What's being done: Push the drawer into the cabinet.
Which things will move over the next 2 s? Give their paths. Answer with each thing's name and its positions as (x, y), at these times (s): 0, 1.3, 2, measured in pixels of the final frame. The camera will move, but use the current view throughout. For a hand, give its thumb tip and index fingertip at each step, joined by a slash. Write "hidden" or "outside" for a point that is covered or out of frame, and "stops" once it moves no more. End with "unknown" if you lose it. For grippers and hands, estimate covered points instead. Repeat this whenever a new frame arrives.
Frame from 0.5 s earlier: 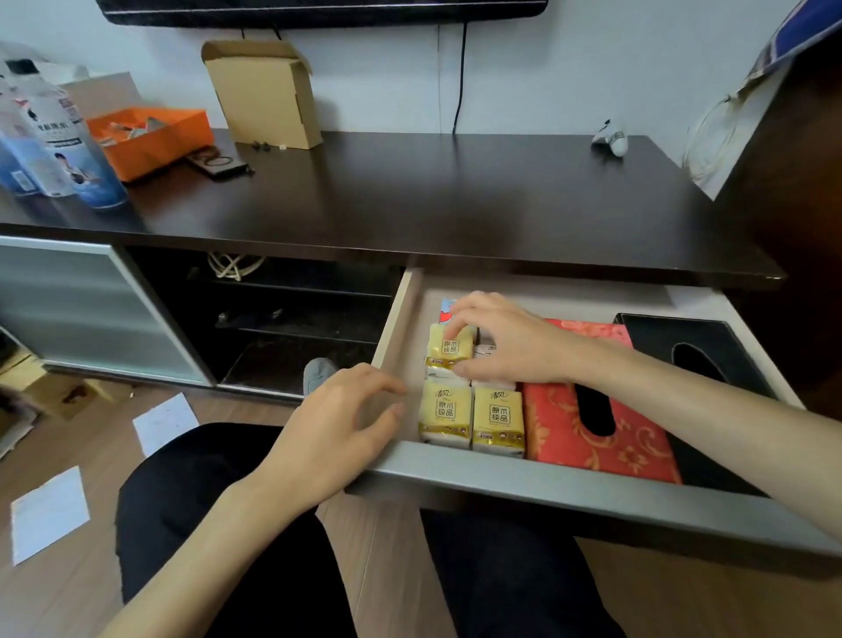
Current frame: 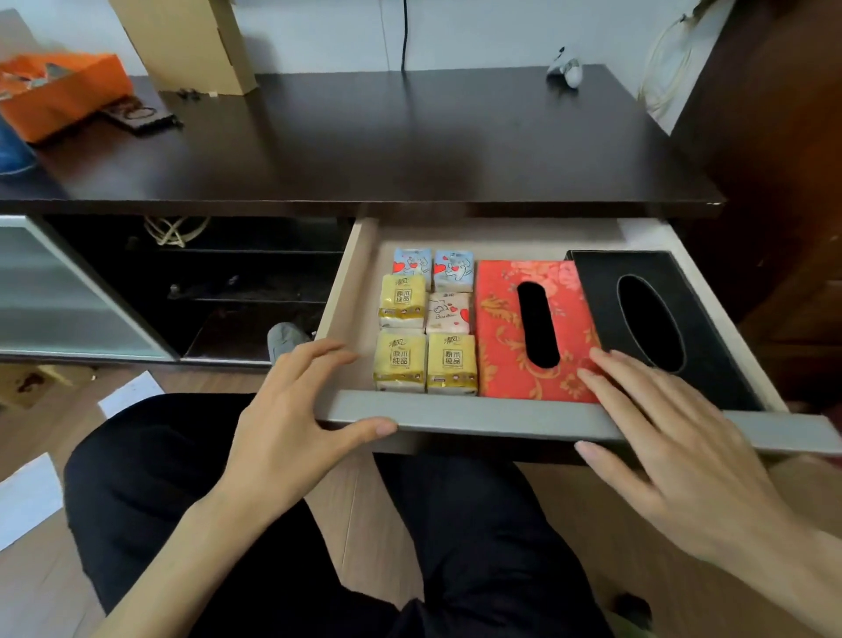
dark drawer with silver handle: (553, 375) (514, 268) (498, 259)
left hand: (397, 427)/(364, 354) (409, 315)/(365, 268) (407, 260)/(394, 228)
right hand: (579, 443)/(583, 369) (595, 323)/(673, 288) (581, 270)/(631, 232)

